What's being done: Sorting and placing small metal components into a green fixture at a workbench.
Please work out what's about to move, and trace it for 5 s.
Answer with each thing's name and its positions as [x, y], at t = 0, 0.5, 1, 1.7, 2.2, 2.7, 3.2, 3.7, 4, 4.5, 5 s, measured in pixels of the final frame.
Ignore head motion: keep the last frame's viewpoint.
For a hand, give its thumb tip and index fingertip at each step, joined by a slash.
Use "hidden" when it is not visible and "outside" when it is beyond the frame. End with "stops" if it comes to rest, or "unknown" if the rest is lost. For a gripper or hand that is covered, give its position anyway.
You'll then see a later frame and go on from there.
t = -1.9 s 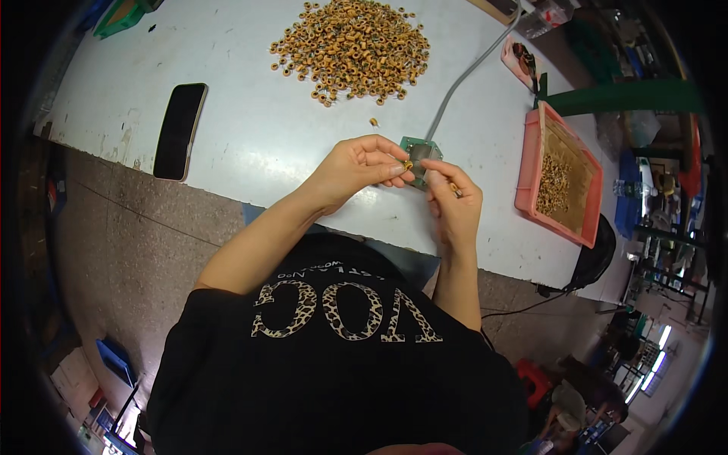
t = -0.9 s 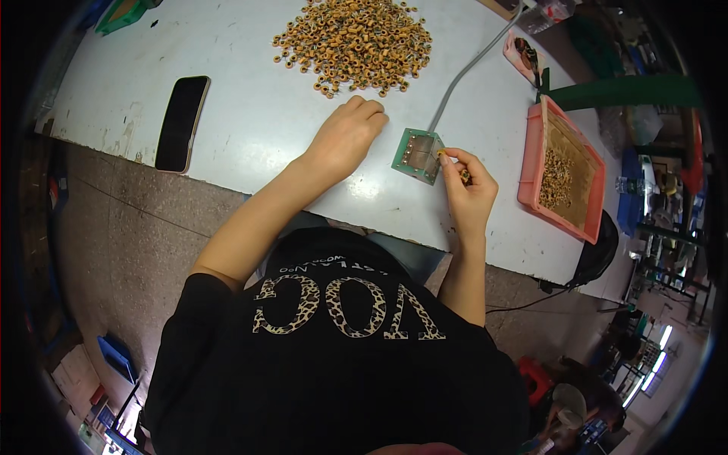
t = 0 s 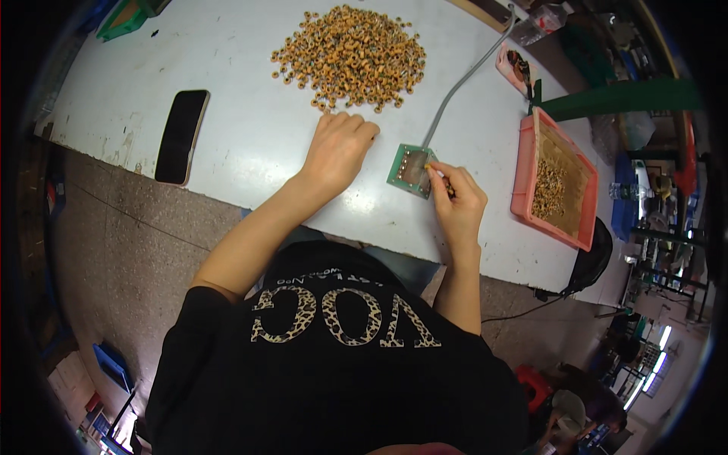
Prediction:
handful of small yellow wire-wound rings: [448, 187] [457, 197] [461, 191] [446, 192] [455, 193] [464, 194] [452, 190] [451, 191] [449, 191] [460, 189] [449, 190]
small yellow wire-wound ring: [427, 166] [461, 178] hidden hidden hidden hidden hidden hidden hidden hidden hidden
small yellow wire-wound ring: hidden [406, 164] [434, 167] [426, 167] hidden hidden hidden hidden hidden hidden hidden
small yellow wire-wound ring: hidden hidden hidden hidden [399, 169] [436, 175] [427, 166] [428, 169] hidden hidden hidden
small yellow wire-wound ring: hidden hidden hidden hidden hidden hidden hidden [386, 165] [406, 169] [434, 165] [426, 167]
left hand: [368, 141]/[372, 137] [394, 171]/[399, 157] [379, 177]/[385, 162] [369, 171]/[371, 163] [389, 177]/[396, 166] [327, 113]/[330, 104] [363, 154]/[366, 143] [380, 166]/[387, 158] [394, 172]/[403, 169] [388, 148]/[384, 131] [359, 141]/[357, 131]

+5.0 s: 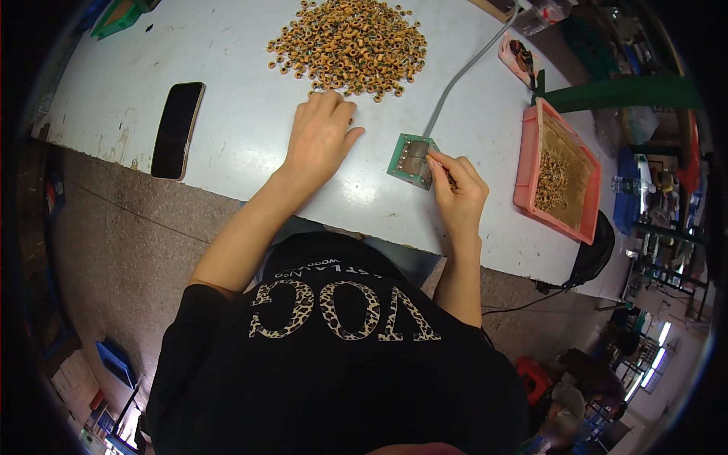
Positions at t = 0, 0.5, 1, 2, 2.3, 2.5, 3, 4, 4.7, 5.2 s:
handful of small yellow wire-wound rings: [452, 180] [449, 182] [444, 192] [452, 178] [451, 178] [450, 176] [446, 188] hidden [436, 172] [446, 184]
small yellow wire-wound ring: hidden hidden [409, 165] [429, 152] [427, 154] [426, 153] hidden hidden hidden hidden
small yellow wire-wound ring: hidden hidden hidden hidden [340, 119] [342, 122] [415, 174] hidden hidden hidden
small yellow wire-wound ring: hidden hidden hidden hidden [343, 109] [343, 109] [343, 109] hidden hidden [415, 163]
left hand: [359, 129]/[357, 119] [355, 131]/[355, 124] [400, 160]/[404, 153] [348, 132]/[349, 121] [334, 127]/[335, 114] [344, 129]/[342, 119] [401, 172]/[408, 161] [332, 112]/[335, 105] [367, 140]/[369, 130] [404, 166]/[410, 153]
right hand: [434, 165]/[434, 155] [432, 164]/[433, 156] [449, 165]/[442, 161] [432, 164]/[432, 154] [431, 164]/[431, 154] [431, 162]/[431, 153] [420, 174]/[416, 165] [419, 160]/[417, 154] [439, 151]/[435, 152] [420, 171]/[416, 162]

